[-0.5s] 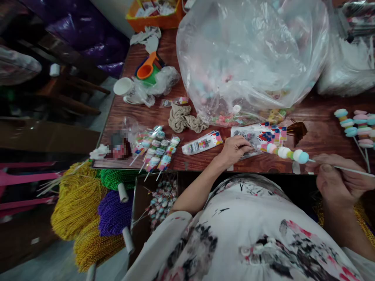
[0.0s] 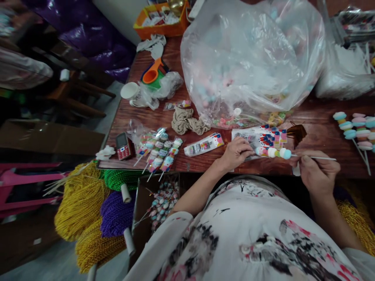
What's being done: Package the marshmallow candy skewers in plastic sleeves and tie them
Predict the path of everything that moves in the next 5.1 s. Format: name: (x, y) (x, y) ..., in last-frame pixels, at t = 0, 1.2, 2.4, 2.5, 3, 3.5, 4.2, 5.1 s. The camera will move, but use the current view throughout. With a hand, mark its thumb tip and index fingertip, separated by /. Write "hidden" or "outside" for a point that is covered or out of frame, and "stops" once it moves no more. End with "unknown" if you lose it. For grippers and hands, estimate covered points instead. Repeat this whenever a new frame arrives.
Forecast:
pastel marshmallow skewer: (274, 152) (259, 150) (257, 153) (256, 155) (256, 155) (255, 158) (258, 153) (254, 162)
clear printed plastic sleeve: (253, 155) (254, 151) (253, 155) (253, 157) (254, 156) (252, 162) (253, 154) (251, 162)
left hand: (256, 153)/(254, 153) (271, 164)/(258, 155) (271, 171)/(262, 159) (271, 171)/(260, 163) (269, 165)/(266, 147) (264, 175)/(261, 161) (260, 162)/(252, 153) (267, 175)/(259, 167)
right hand: (301, 158)/(299, 156) (277, 148)/(276, 149) (271, 141)/(271, 146) (270, 145)/(269, 146) (262, 143)/(267, 148) (270, 142)/(271, 146) (275, 136)/(280, 147) (271, 155)/(272, 159)

